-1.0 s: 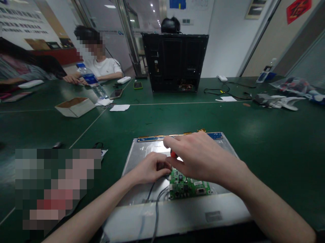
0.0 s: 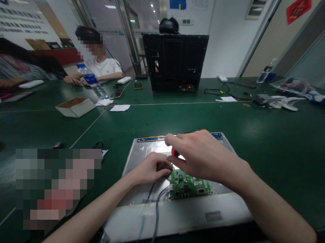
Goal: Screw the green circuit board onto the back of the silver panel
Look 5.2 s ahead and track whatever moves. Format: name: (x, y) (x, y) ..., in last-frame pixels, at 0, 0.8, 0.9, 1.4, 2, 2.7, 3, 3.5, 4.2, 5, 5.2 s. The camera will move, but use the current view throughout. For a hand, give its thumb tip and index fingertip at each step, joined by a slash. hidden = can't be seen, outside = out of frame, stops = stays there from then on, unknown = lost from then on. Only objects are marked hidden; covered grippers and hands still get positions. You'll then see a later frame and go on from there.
orange and black screwdriver: (175, 153) (181, 148) (183, 146) (187, 146) (206, 162) (208, 171) (208, 174) (201, 175) (200, 174) (203, 182) (204, 184)
left hand: (124, 174)/(124, 177) (119, 160)/(121, 163) (119, 158)/(121, 158) (118, 158)/(119, 161) (124, 189)/(122, 191) (122, 193)/(126, 196) (121, 194)/(123, 200) (125, 198)/(125, 201) (124, 199)/(127, 201) (126, 197)/(128, 201) (126, 196)/(129, 201)
right hand: (125, 158)/(126, 153) (129, 152)/(131, 147) (130, 151)/(133, 146) (131, 151)/(133, 144) (149, 155)/(151, 152) (151, 162)/(154, 157) (150, 165)/(152, 161) (147, 169)/(149, 166) (145, 167)/(147, 163) (142, 186)/(145, 174) (143, 190)/(145, 174)

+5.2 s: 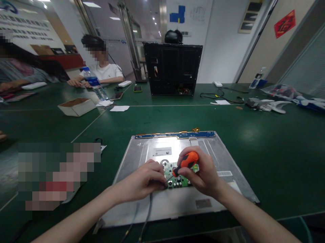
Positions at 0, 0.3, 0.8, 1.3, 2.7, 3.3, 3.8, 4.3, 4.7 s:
orange and black screwdriver: (183, 165) (183, 167) (180, 170) (175, 169) (171, 170) stops
right hand: (132, 172)/(135, 161) (130, 178)/(132, 162) (126, 191)/(128, 165) (123, 190)/(125, 163) (123, 180)/(122, 159) (124, 180)/(122, 159) (125, 182)/(121, 162) (121, 183)/(119, 162) (120, 183)/(120, 162)

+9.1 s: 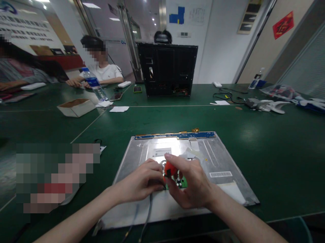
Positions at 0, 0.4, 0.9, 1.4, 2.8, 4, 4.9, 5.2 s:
right hand: (124, 181)/(120, 160) (124, 184)/(117, 162) (124, 183)/(118, 162) (120, 185)/(118, 163) (124, 180)/(118, 160) (125, 183)/(117, 161) (119, 183)/(114, 165) (124, 183)/(117, 163)

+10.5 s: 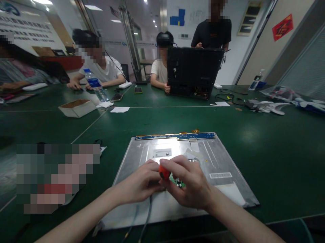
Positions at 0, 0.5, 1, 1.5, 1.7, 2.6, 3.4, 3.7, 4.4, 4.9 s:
right hand: (120, 183)/(114, 165) (118, 184)/(114, 165) (118, 185)/(113, 166) (118, 185)/(115, 167) (120, 182)/(114, 166) (120, 188)/(117, 165) (119, 185)/(117, 166) (123, 183)/(120, 161) (121, 183)/(118, 162) (123, 182)/(118, 159)

